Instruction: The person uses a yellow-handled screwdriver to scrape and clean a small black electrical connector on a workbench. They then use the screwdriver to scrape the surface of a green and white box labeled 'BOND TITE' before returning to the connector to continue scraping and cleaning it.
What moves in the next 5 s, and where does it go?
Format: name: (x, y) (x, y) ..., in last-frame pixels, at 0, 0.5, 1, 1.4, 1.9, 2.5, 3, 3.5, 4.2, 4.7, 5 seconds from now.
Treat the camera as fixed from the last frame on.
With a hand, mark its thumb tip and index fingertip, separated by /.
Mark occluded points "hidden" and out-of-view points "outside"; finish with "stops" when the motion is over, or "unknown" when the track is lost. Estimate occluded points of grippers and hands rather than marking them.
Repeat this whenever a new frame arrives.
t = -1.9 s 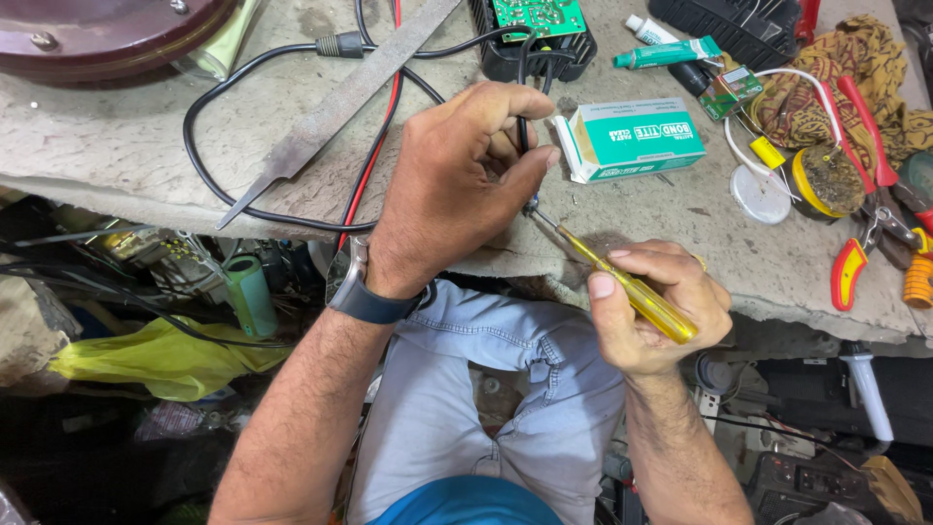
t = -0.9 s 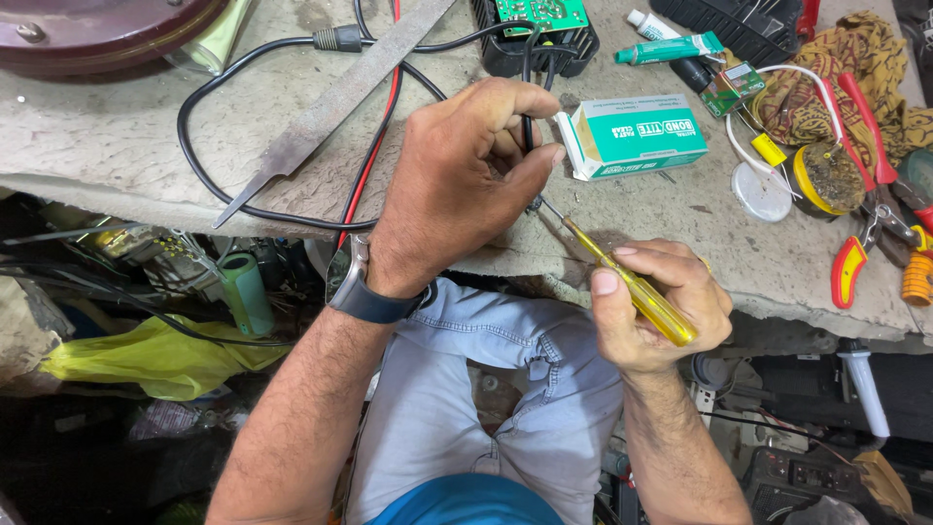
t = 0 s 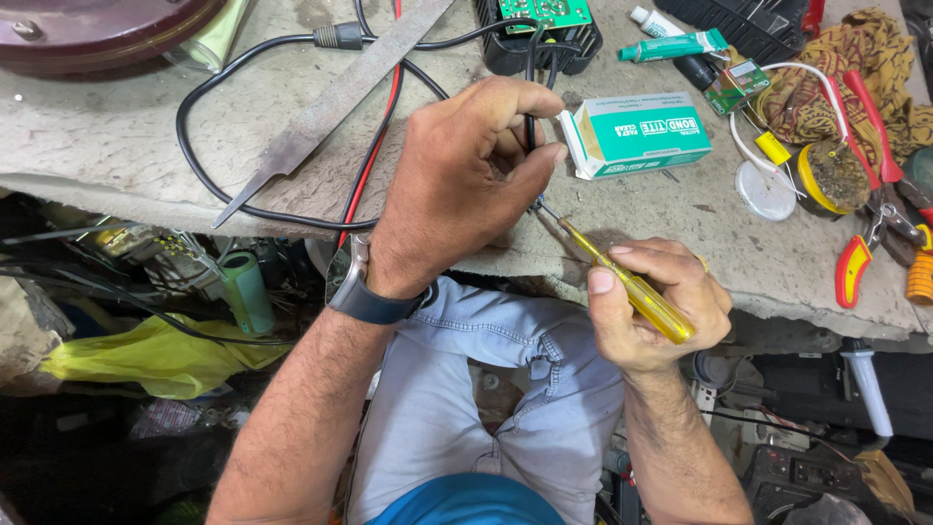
right hand: (602, 268)/(633, 251) (604, 268)/(633, 252) (603, 269)/(633, 253) (604, 268)/(633, 253) (602, 267)/(631, 252) (608, 270)/(633, 253) (607, 268)/(633, 254) (608, 268)/(636, 250) (610, 269)/(636, 252) (611, 267)/(636, 255) (624, 270)/(646, 255)

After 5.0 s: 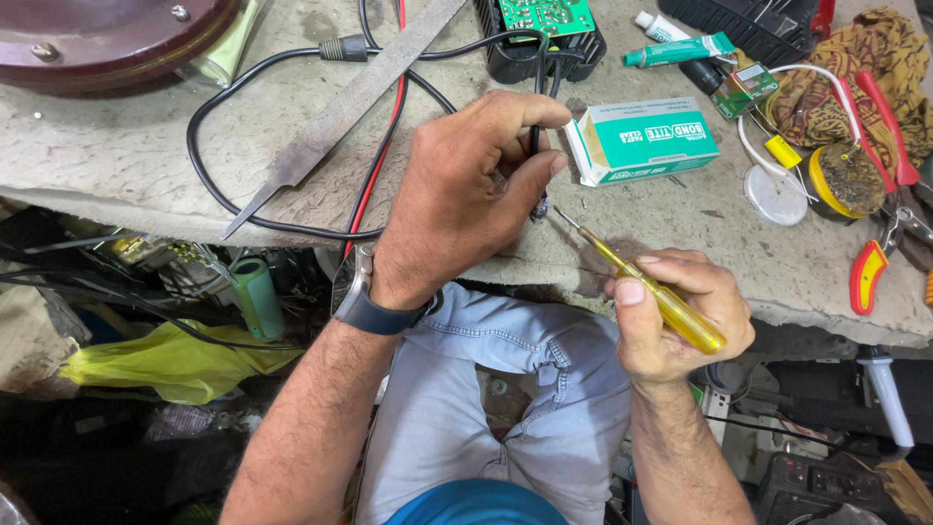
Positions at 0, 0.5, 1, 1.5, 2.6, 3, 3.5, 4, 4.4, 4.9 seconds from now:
yellow-handled screwdriver: (639, 279) (657, 265) (630, 265) (632, 268) (636, 270) (642, 268) (637, 268) (634, 270) (636, 270) (625, 273)
left hand: (562, 161)/(561, 116) (553, 166)/(553, 69) (549, 172)/(558, 94) (559, 174)/(562, 93) (569, 178)/(560, 70) (572, 176)/(554, 63) (571, 170)/(549, 57) (565, 164)/(543, 49) stops
right hand: (630, 277)/(653, 261) (659, 268)/(669, 252) (621, 258)/(642, 252) (623, 261)/(639, 254) (631, 264)/(645, 257) (634, 264)/(646, 257) (634, 265)/(648, 259) (631, 263)/(648, 254) (630, 263)/(645, 258) (621, 270)/(643, 256)

